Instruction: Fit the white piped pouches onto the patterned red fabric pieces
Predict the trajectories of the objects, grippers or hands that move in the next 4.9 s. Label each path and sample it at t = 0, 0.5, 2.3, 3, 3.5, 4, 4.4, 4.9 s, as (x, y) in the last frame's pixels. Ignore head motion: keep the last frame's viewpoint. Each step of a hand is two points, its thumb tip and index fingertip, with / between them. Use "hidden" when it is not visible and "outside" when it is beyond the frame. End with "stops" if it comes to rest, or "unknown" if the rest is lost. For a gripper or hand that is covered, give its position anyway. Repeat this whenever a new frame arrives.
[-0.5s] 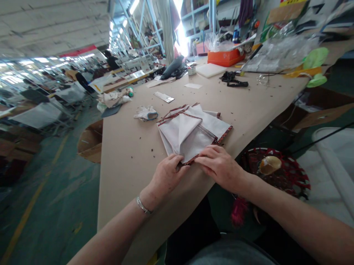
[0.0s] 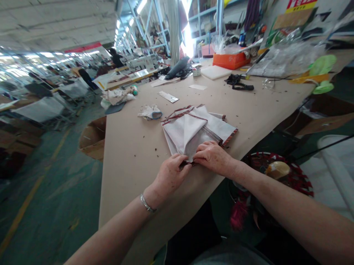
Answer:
white-lined red patterned pouch: (189, 134) (190, 129) (290, 204) (263, 176) (256, 176) (250, 176) (244, 175) (260, 185)
left hand: (189, 166)/(190, 162) (185, 155)/(189, 152) (275, 199)/(267, 205) (260, 166)/(255, 169) unknown
right hand: (194, 161)/(195, 162) (185, 159)/(187, 158) (313, 186)/(277, 194) (265, 161)/(262, 166) unknown

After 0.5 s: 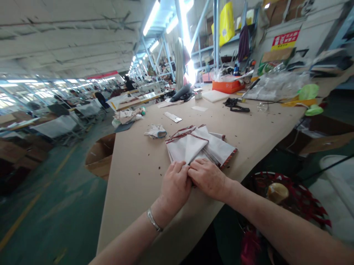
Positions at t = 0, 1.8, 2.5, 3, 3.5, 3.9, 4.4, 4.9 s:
white-lined red patterned pouch: (192, 148) (296, 230) (268, 197) (261, 197) (255, 197) (249, 197) (267, 208) (287, 220)
left hand: (188, 174)/(191, 171) (279, 223)/(273, 231) (262, 186)/(259, 189) unknown
right hand: (188, 177)/(189, 176) (312, 210)/(279, 217) (267, 181)/(265, 187) unknown

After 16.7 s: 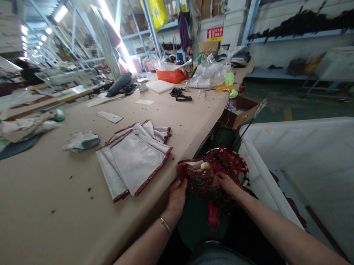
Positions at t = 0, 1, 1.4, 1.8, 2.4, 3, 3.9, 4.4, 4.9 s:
white-lined red patterned pouch: (199, 178) (231, 177) (225, 178) (225, 178) (225, 178) (225, 178) hidden hidden hidden
white-lined red patterned pouch: (138, 160) (145, 158) (146, 156) (138, 156) (179, 171) (211, 208) (212, 172) (199, 179) (200, 170)
right hand: (213, 175)/(212, 176) (223, 159)/(224, 158) (192, 177)/(187, 170) (149, 161)/(149, 162) (201, 203)/(190, 195) (216, 227)/(211, 236) (212, 171)/(208, 175) (210, 170)/(208, 174) (215, 179)/(208, 163)

